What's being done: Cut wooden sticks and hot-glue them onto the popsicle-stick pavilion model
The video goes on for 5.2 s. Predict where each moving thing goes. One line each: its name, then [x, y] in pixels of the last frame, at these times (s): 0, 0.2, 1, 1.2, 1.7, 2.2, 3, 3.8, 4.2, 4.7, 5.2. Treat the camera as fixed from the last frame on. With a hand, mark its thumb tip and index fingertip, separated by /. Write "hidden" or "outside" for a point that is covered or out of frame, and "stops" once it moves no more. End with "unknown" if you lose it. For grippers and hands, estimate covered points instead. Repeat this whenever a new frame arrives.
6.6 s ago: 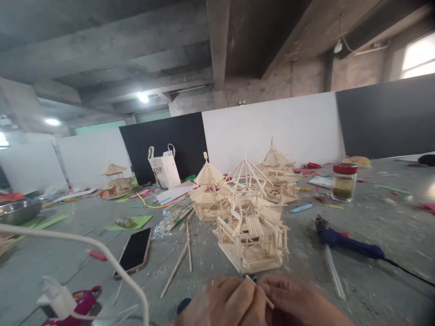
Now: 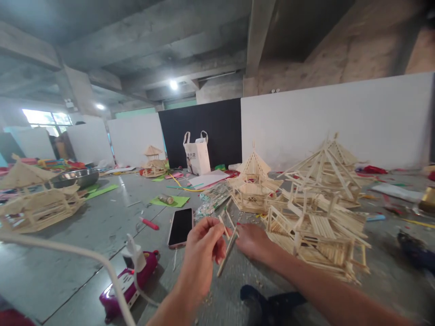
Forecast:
long wooden stick: [232, 223] [240, 238] [341, 278] hidden [259, 232] [271, 236] [277, 237] [280, 235] [285, 229] [272, 235] [250, 231]
short wooden stick piece: [224, 227] [222, 227] [238, 241] [243, 244] [253, 254] [259, 262] [261, 264] [263, 262] [264, 260] [258, 256] [253, 252]
left hand: [225, 224]/[226, 232] [225, 225]/[225, 225] [259, 254]/[267, 251] [263, 256]/[266, 261] [260, 248]/[253, 259] [268, 257]/[262, 263] [271, 264]/[264, 266] [273, 264]/[266, 268] [274, 262]/[268, 266] [264, 255]/[261, 255] [259, 252]/[258, 253]
right hand: [231, 238]/[234, 235] [237, 242]/[243, 251] unknown

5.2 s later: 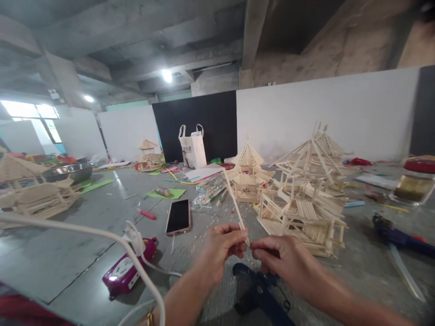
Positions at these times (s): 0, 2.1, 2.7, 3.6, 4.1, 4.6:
blue cutting pliers: [260, 295] [296, 259] [298, 259] [306, 269] [284, 264] [265, 259]
long wooden stick: [236, 206] [231, 192] [221, 212] [228, 210] [246, 213] [247, 213]
left hand: [248, 232]/[248, 233] [238, 230]/[238, 233] [234, 236]/[235, 240] [239, 238]/[237, 243] [242, 257]/[242, 258] [237, 256]/[241, 259]
right hand: [256, 250]/[254, 265] [306, 295]/[305, 297] [304, 284]/[301, 287] [312, 288]/[315, 300] unknown

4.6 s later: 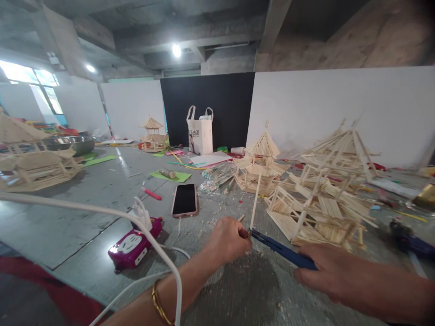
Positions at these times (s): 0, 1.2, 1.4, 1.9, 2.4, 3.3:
blue cutting pliers: [284, 252] [277, 253] [273, 250] [277, 250] [290, 256] [321, 271]
long wooden stick: [256, 203] [248, 211] [247, 211] [264, 209] stops
short wooden stick piece: hidden hidden hidden hidden [245, 221] [333, 245]
left hand: [247, 244]/[250, 247] [235, 238]/[233, 247] [233, 237]/[233, 246] [225, 219]/[225, 227] [251, 219]/[246, 226] [345, 238]/[331, 249]
right hand: [302, 271]/[304, 276] [271, 266]/[294, 283] [260, 259]/[283, 277] [273, 266]/[286, 278] unknown

